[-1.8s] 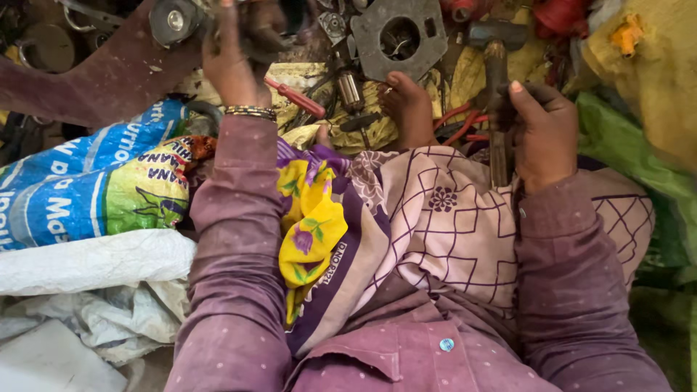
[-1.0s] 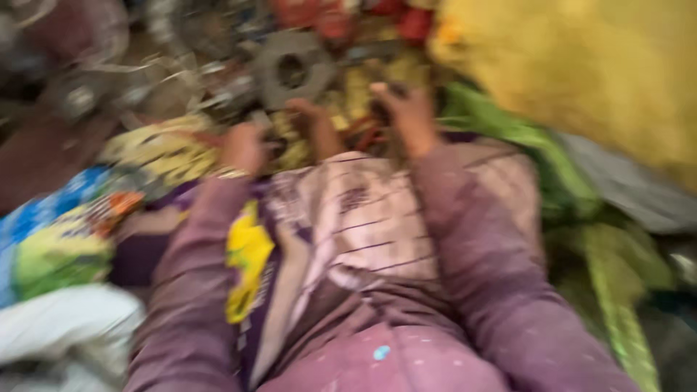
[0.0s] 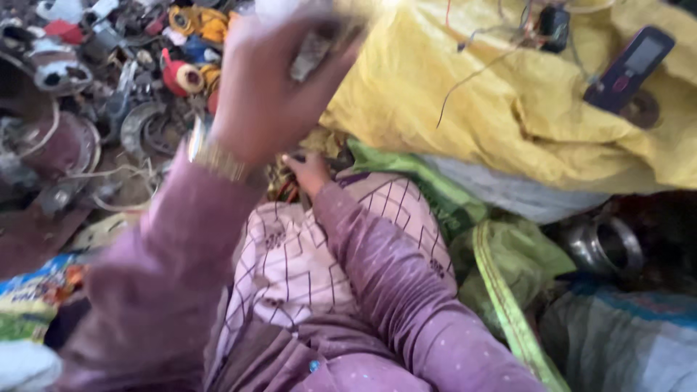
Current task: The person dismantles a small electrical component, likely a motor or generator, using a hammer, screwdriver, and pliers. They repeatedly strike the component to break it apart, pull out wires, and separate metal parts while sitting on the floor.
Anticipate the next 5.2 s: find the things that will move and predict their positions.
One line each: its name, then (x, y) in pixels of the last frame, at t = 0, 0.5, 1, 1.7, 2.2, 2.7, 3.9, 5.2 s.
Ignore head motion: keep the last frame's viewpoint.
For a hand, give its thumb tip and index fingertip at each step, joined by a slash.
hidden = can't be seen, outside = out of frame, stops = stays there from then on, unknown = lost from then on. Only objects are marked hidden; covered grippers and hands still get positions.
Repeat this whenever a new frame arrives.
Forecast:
small motor with metal bracket and white wires: hidden hidden (165, 158) (165, 158) (165, 158) (165, 158) (157, 134) (187, 136)
cylindrical metal rotor with shaft: hidden hidden (95, 243) (73, 178) hidden hidden hidden hidden
right hand: (283, 158)/(285, 161) (277, 160)/(286, 158) (284, 167)/(285, 168) (222, 117)/(224, 121) (218, 114)/(223, 119) (222, 118)/(226, 123) (226, 129)/(230, 133) (209, 174)/(203, 143)

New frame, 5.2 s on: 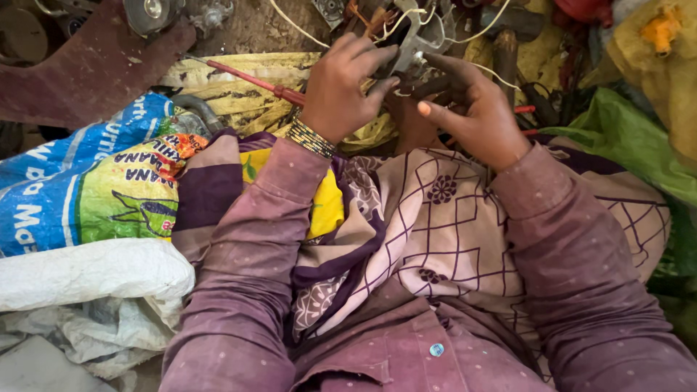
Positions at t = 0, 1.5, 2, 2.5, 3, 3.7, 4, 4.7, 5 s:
small motor with metal bracket and white wires: (401, 33) (410, 32) (433, 42) (444, 44) (451, 55) (452, 58) (454, 58) (485, 52) (474, 77)
left hand: (392, 82)/(393, 49) (406, 103)/(381, 106) (424, 155)/(419, 153) (440, 160)/(412, 149) (432, 150)/(399, 149) (407, 76)/(399, 77) (410, 96)/(408, 85) (440, 119)/(453, 76) (345, 23)/outside
right hand: (422, 111)/(429, 60) (428, 108)/(447, 46) (433, 112)/(439, 99) (434, 122)/(442, 114) (470, 88)/(482, 77) (471, 86)/(505, 47) (478, 73)/(502, 34) (531, 39)/(490, 38) (551, 42)/(474, 41)

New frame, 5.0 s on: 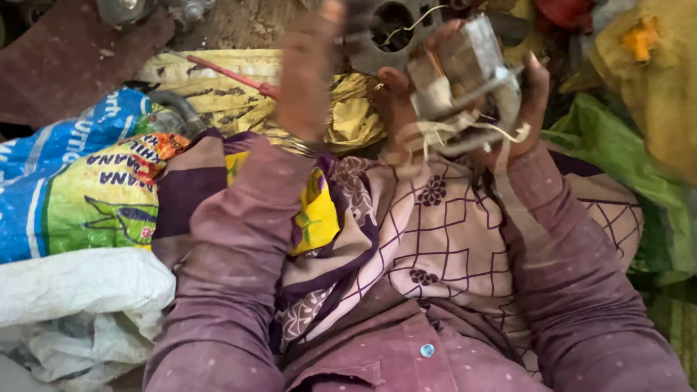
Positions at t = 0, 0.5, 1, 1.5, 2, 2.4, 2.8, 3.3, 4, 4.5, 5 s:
small motor with metal bracket and white wires: (463, 85) (475, 140) (483, 155) (484, 160) (400, 106) (373, 91) (376, 82) (378, 82) (314, 30) stops
left hand: (344, 26)/(351, 1) (422, 151)/(449, 58) (435, 223)/(455, 89) (437, 224)/(455, 88) (349, 57)/(391, 71) (347, 55)/(392, 50) (339, 52)/(399, 49) (337, 50)/(391, 44) (250, 5)/(271, 32) (249, 7)/(274, 35) (257, 10)/(275, 30)
right hand: (535, 55)/(464, 52) (538, 74)/(456, 90) (542, 83)/(460, 119) (549, 70)/(450, 111) (497, 83)/(404, 105) (503, 85)/(407, 98) (499, 92)/(414, 96) (491, 88)/(411, 94) (491, 41)/(478, 45) (476, 73)/(505, 67) (486, 57)/(477, 67)

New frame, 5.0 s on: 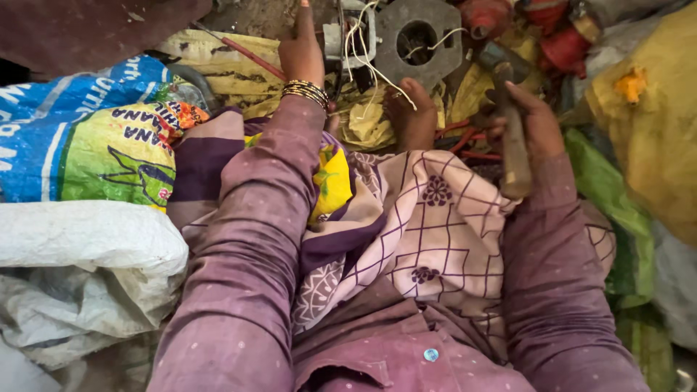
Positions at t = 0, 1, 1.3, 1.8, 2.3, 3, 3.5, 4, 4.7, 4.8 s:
hammer with wooden handle: (510, 107) (485, 49) (419, 77) (422, 66) (452, 48) (502, 50) (513, 55) (433, 73) (488, 68) (532, 68)
left hand: (305, 7)/(312, 31) (313, 8)/(313, 39) (310, 9)/(318, 40) (310, 8)/(322, 42) (307, 11)/(314, 40) (302, 4)/(313, 33) (313, 3)/(317, 31) (317, 8)/(320, 40) (305, 7)/(312, 23) (307, 11)/(311, 6)
right hand: (511, 91)/(500, 99) (468, 90)/(512, 35) (421, 118)/(437, 65) (425, 102)/(447, 50) (436, 93)/(463, 48) (471, 98)/(519, 50) (482, 101)/(531, 57) (430, 114)/(451, 65) (469, 118)/(496, 72) (494, 119)/(536, 69)

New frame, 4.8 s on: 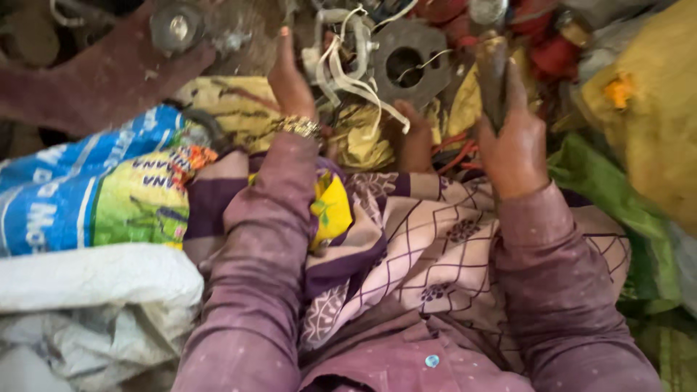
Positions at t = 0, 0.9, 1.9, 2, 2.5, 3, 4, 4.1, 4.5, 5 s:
small motor with metal bracket and white wires: (338, 54) (400, 95) (393, 94) (398, 90) (400, 88) (353, 70) (338, 59) (337, 60) stops
hammer with wooden handle: (492, 71) (491, 106) (491, 106) (491, 106) (491, 106) (491, 106) (501, 116) (505, 114) (511, 76) (448, 85)
left hand: (288, 39)/(293, 33) (365, 56)/(375, 55) (381, 89)/(351, 47) (384, 87)/(353, 49) (347, 55)/(375, 49) (300, 47)/(306, 36) (288, 30)/(298, 57) stops
right hand: (473, 120)/(506, 69) (443, 129)/(443, 123) (439, 123)/(447, 125) (434, 129)/(446, 123) (448, 107)/(453, 118) (443, 112)/(453, 117) (509, 87)/(496, 96) (513, 88)/(504, 95) (470, 109)/(511, 56) (430, 136)/(452, 85)

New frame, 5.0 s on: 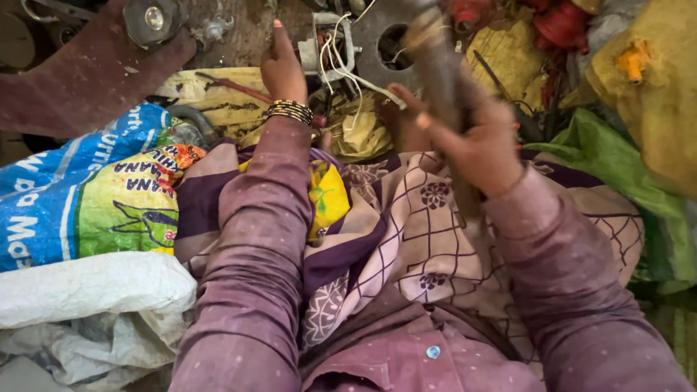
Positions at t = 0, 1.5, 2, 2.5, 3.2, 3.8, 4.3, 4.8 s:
hammer with wooden handle: (438, 71) (392, 89) (387, 75) (425, 59) (388, 88) (394, 95) (395, 60) (387, 82)
left hand: (278, 27)/(291, 49) (271, 19)/(282, 36) (277, 24)/(287, 37) (280, 24)/(287, 41) (286, 20)/(284, 38) (282, 21)/(284, 31) (287, 21)/(288, 45) (283, 23)/(288, 38)
right hand: (429, 125)/(448, 70) (399, 112)/(407, 85) (395, 100)/(401, 70) (419, 85)/(432, 62) (389, 100)/(403, 84) (400, 113)/(412, 92) (397, 82)/(410, 66) (394, 100)/(405, 78)

